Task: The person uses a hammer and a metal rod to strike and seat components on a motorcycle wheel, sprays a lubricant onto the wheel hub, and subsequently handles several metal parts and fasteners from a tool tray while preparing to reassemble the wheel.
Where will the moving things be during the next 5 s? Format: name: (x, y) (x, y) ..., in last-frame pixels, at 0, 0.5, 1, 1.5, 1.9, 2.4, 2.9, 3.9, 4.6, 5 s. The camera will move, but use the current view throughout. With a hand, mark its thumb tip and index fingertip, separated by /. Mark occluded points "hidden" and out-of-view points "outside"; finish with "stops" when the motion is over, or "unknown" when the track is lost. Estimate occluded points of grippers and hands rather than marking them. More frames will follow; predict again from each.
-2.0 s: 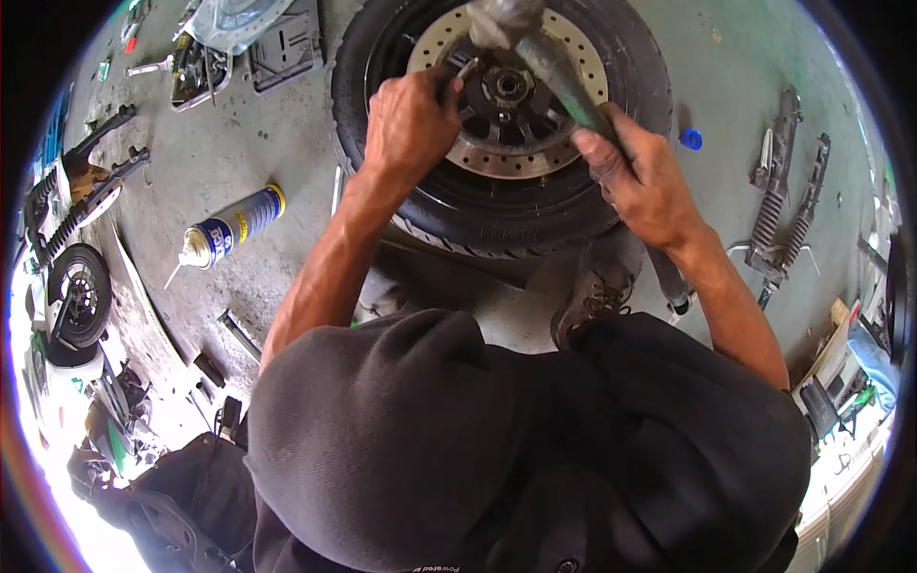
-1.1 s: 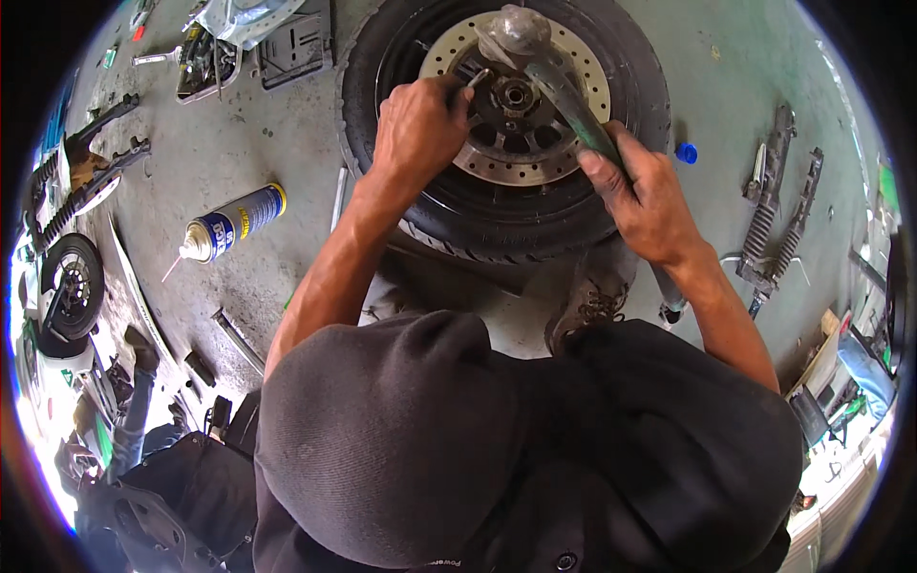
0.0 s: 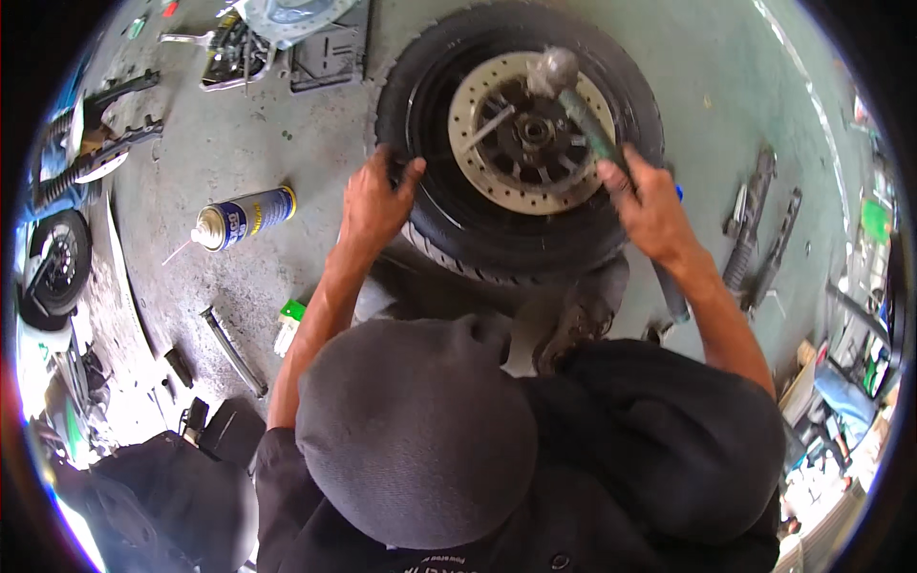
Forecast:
ball-peen hammer with green handle: (602, 146) (604, 144) (610, 163) (582, 170) (584, 168) (687, 228) (667, 273) (655, 262) stops
silver L-shaped hex key: (486, 129) (486, 129) (486, 121) (489, 124) (490, 117) (486, 117) (505, 135) (554, 120) (548, 110) (545, 105)
left hand: (421, 159)/(397, 153) (422, 160)/(398, 151) (486, 133)/(467, 118) (487, 131)/(474, 129) (487, 124)/(469, 123) (497, 122)/(461, 126) (496, 107)/(494, 131) (450, 234)/(430, 167) stops
right hand: (592, 167)/(602, 165) (595, 163)/(605, 168) (607, 179)/(603, 192) (575, 182)/(584, 184) (574, 182)/(582, 176) (677, 235)/(664, 242) (657, 284)/(659, 289) (578, 140)/(586, 136) (480, 126)/(466, 112) (554, 116)/(568, 107)

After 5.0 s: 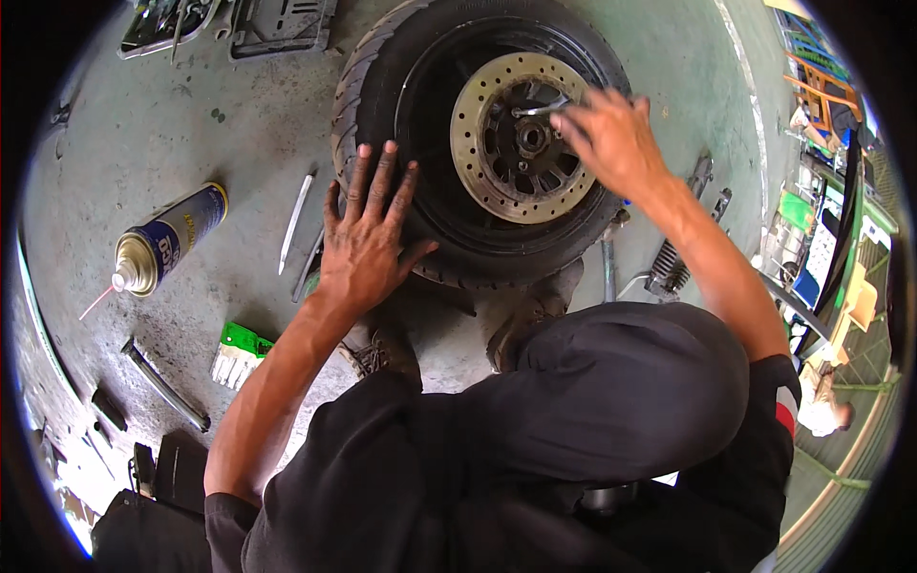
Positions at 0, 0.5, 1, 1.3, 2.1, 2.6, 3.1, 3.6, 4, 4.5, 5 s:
silver L-shaped hex key: (545, 109) (541, 120) (537, 132) (535, 115) (529, 73) (551, 118) (545, 77) (492, 73) (496, 64) hidden hidden
right hand: (559, 126)/(570, 117) (528, 185)/(539, 171) (536, 173)/(540, 156) (493, 139)/(495, 115) (534, 114)/(547, 90) (553, 142)/(556, 125) (544, 98)/(547, 79) (511, 113)/(511, 77) (516, 107)/(517, 84) (498, 135)/(488, 109) (532, 98)/(533, 67)

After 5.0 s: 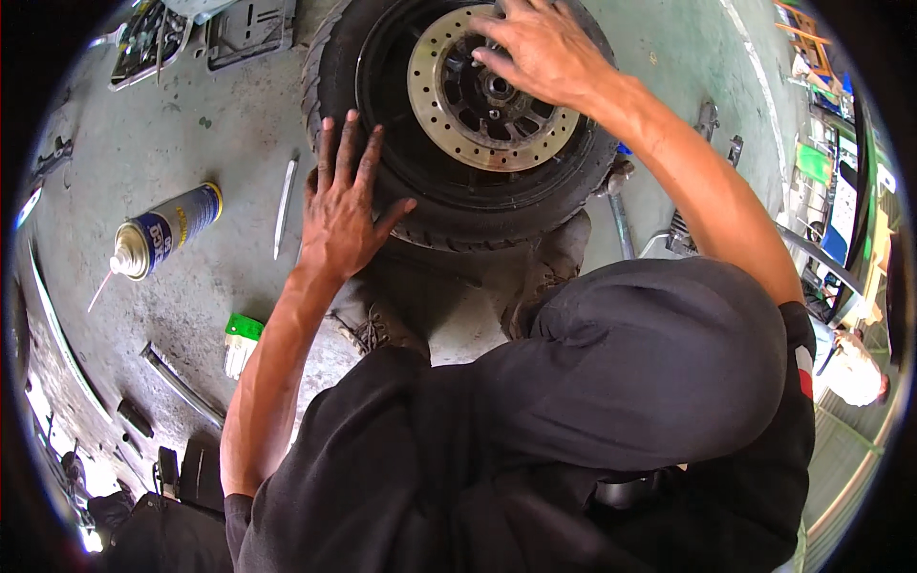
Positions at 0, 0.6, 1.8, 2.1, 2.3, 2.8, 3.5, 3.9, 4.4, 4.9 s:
silver L-shaped hex key: hidden (490, 55) (485, 69) (417, 68) (498, 112) (517, 100) (483, 98) (471, 102) (288, 153) (188, 196)
T-handle socket wrench: (426, 217) (426, 217) (426, 217) (426, 217) (426, 217) (426, 217) (426, 217) (426, 217) (426, 217) (393, 271)
small brake disc bolt: hidden (479, 62) hidden hidden hidden (469, 51) (412, 75) (448, 71) (299, 116) (199, 150)
right hand: (489, 48)/(486, 20) (501, 52)/(494, 32) (497, 112)/(488, 96) (484, 85)/(473, 66) (492, 88)/(482, 67) (494, 63)/(504, 63) (465, 61)/(464, 86) (514, 80)/(501, 89) (544, 273)/(541, 254) (457, 303)/(435, 272)

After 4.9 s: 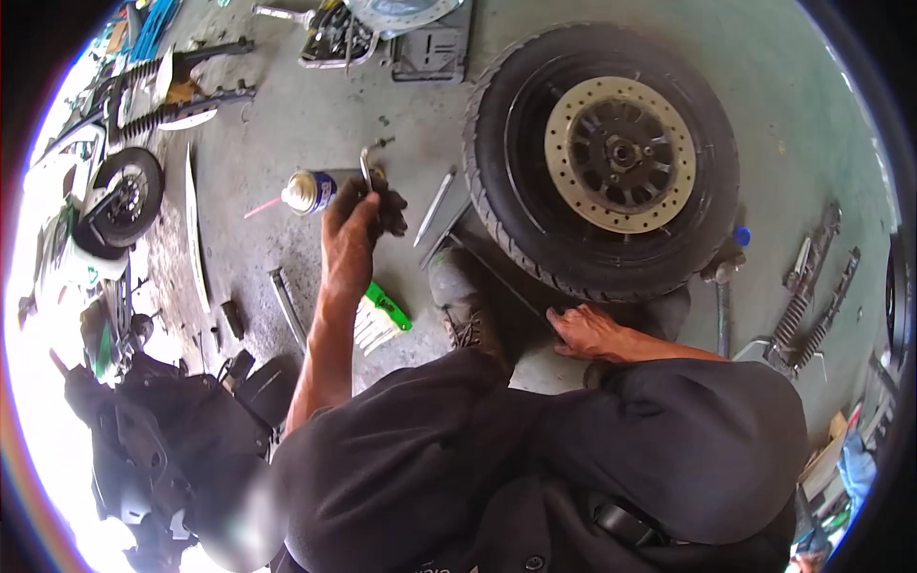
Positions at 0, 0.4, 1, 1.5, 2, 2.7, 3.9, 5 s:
silver L-shaped hex key: (365, 172) (343, 152) (438, 141) (503, 140) (514, 126) (509, 131) (518, 131) (527, 116)
T-handle socket wrench: (502, 281) (485, 250) (584, 54) (622, 123) (613, 154) (723, 130) (621, 169) (750, 200)
small brake disc bolt: (381, 143) (370, 117) (463, 125) (526, 137) (528, 122) (526, 126) (544, 134) (542, 113)
left hand: (375, 194)/(386, 184) (345, 174)/(360, 152) (401, 226)/(395, 225) (501, 144)/(510, 147) (513, 129)/(505, 146) (505, 132)/(498, 148) (502, 125)/(508, 129) (521, 113)/(527, 116)
right hand: (557, 342)/(548, 308) (521, 298)/(526, 303) (637, 136)/(630, 147) (649, 204)/(647, 210) (638, 225)/(644, 223) (691, 217)/(678, 222) (642, 241)/(645, 234) (744, 256)/(728, 267)

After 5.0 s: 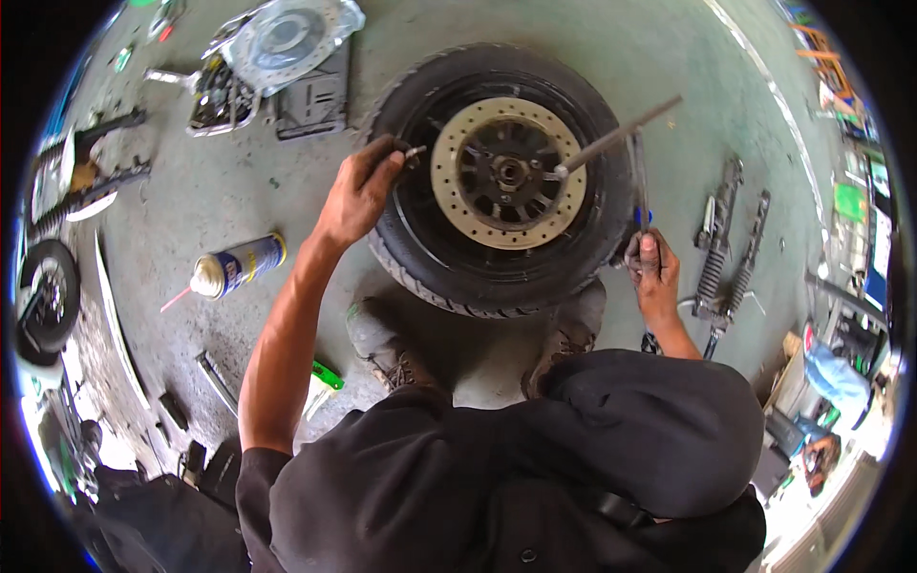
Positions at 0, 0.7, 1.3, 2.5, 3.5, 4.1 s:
ball-peen hammer with green handle: (635, 265) (633, 285) (657, 285) (585, 246) (575, 249) (571, 245)
silver L-shaped hex key: (403, 156) (482, 193) (485, 196) (491, 205) (486, 202) (478, 195)
T-handle socket wrench: (640, 186) (669, 257) stops
left hand: (396, 156)/(402, 156) (482, 195)/(476, 188) (488, 192)/(471, 190) (486, 207)/(480, 202) (484, 203)/(477, 198) (479, 194)/(471, 181)
right hand: (644, 237)/(631, 250) (639, 288)/(649, 274) (647, 281)/(648, 281) (586, 246)/(570, 254) (565, 252)/(565, 242) (562, 245)/(564, 240)

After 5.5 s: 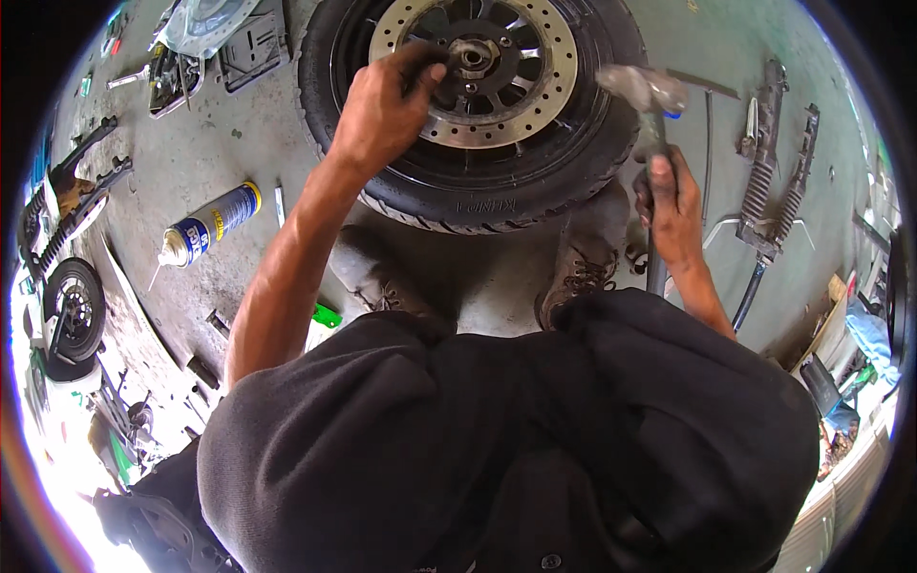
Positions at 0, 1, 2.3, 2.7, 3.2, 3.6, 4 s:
ball-peen hammer with green handle: (658, 165) (673, 155) (697, 164) (674, 208) (686, 167) (702, 169) (700, 193)
silver L-shaped hex key: (444, 63) (488, 58) (345, 91) (315, 253) (307, 247) stops
left hand: (443, 73)/(440, 60) (469, 86)/(472, 60) (360, 95)/(354, 90) (332, 256)/(332, 256) (319, 234)/(300, 227) (204, 100)/(196, 103) (191, 59)/(203, 43)
right hand: (657, 155)/(638, 160) (678, 153)/(645, 153) (698, 165)/(680, 160) (673, 193)/(670, 205) (679, 164)/(685, 178) (689, 163)/(696, 178) (684, 179)/(691, 196)

